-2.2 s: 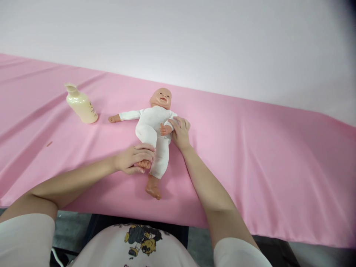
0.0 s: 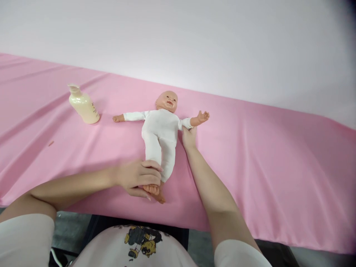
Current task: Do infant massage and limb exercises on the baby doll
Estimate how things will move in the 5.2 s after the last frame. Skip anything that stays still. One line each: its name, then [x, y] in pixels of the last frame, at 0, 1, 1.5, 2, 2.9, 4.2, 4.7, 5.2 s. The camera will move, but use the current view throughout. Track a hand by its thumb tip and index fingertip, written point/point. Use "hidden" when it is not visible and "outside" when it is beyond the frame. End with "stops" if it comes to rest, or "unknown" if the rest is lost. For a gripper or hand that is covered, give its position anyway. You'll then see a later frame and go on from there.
left hand: [155, 202]/[161, 190] [147, 177]/[156, 166] [152, 176]/[157, 166] [152, 187]/[161, 176] [152, 190]/[161, 179] [149, 216]/[162, 195] [152, 187]/[159, 173] [143, 168]/[153, 159]
right hand: [184, 125]/[186, 118] [181, 124]/[183, 121] [177, 128]/[172, 123] [180, 125]/[183, 118] [178, 125]/[180, 120] [180, 124]/[183, 118] [182, 122]/[210, 120] [178, 125]/[181, 114]

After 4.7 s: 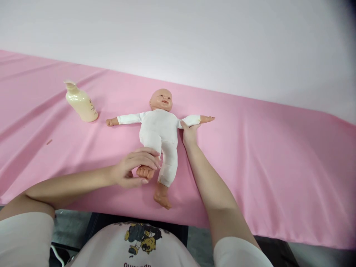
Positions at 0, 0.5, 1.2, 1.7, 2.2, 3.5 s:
left hand: [150, 186]/[158, 172] [142, 167]/[152, 157] [145, 152]/[153, 142] [146, 196]/[152, 179] [149, 181]/[157, 166] [152, 196]/[154, 187]
right hand: [182, 120]/[210, 117] [177, 122]/[181, 111] [173, 128]/[170, 116] [187, 121]/[188, 112] [178, 122]/[184, 115] unknown

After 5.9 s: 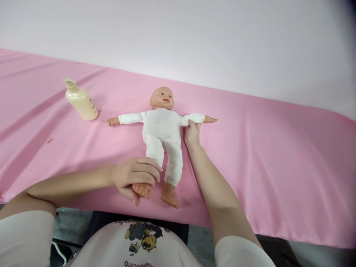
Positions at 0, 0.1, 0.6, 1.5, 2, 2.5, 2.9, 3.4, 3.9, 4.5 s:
left hand: [136, 219]/[150, 190] [137, 208]/[153, 184] [141, 176]/[158, 161] [145, 194]/[154, 174] [150, 212]/[154, 192] [150, 189]/[161, 177] [153, 184]/[162, 173] [154, 213]/[161, 197] [154, 224]/[163, 209] [151, 187]/[164, 172]
right hand: [188, 119]/[203, 111] [187, 118]/[208, 112] [178, 122]/[184, 111] [181, 121]/[184, 114] [184, 122]/[188, 117] [178, 122]/[179, 117] [174, 126]/[168, 122] [178, 122]/[180, 115] [179, 120]/[203, 109] [176, 123]/[176, 114]

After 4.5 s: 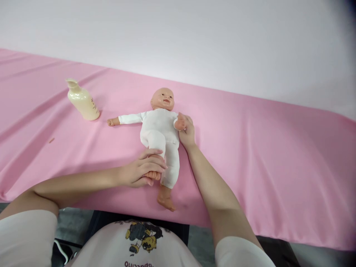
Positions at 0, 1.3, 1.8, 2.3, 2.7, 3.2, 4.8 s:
left hand: [152, 187]/[165, 172] [155, 215]/[168, 204] [153, 204]/[166, 191] [150, 186]/[162, 174] [153, 185]/[164, 173] [153, 194]/[162, 184] [145, 150]/[155, 148]
right hand: [177, 124]/[177, 114] [187, 120]/[189, 117] [185, 121]/[189, 118] [177, 124]/[178, 119] [174, 127]/[169, 124] [186, 122]/[190, 116] [180, 127]/[174, 120]

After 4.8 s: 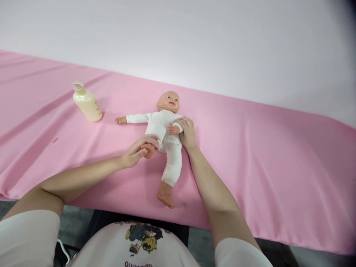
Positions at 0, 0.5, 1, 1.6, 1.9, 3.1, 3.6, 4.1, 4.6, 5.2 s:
left hand: [147, 150]/[156, 149] [155, 186]/[164, 176] [154, 194]/[165, 184] [148, 156]/[161, 155] [149, 154]/[161, 154] [156, 193]/[167, 181] [158, 185]/[169, 181] [158, 185]/[168, 180] [161, 207]/[167, 202] [152, 189]/[165, 183]
right hand: [180, 129]/[174, 123] [184, 124]/[187, 121] [185, 123]/[189, 121] [179, 125]/[177, 121] [179, 128]/[173, 123] [184, 123]/[186, 122] [175, 127]/[174, 123] [173, 128]/[171, 124] [184, 124]/[188, 121] [183, 123]/[184, 122]

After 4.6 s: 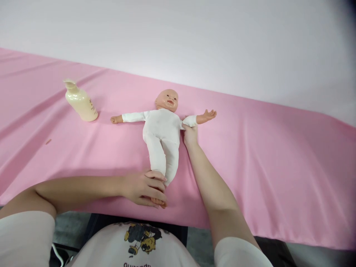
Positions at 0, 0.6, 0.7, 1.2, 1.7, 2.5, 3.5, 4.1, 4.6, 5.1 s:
left hand: [159, 210]/[166, 204] [150, 192]/[164, 185] [149, 187]/[163, 179] [153, 180]/[164, 172] [152, 192]/[164, 185] [155, 206]/[167, 199] [153, 175]/[166, 168] [144, 213]/[152, 210] [140, 212]/[149, 203] [160, 189]/[164, 190]
right hand: [182, 123]/[186, 119] [181, 122]/[182, 121] [179, 123]/[178, 121] [173, 127]/[168, 122] unknown

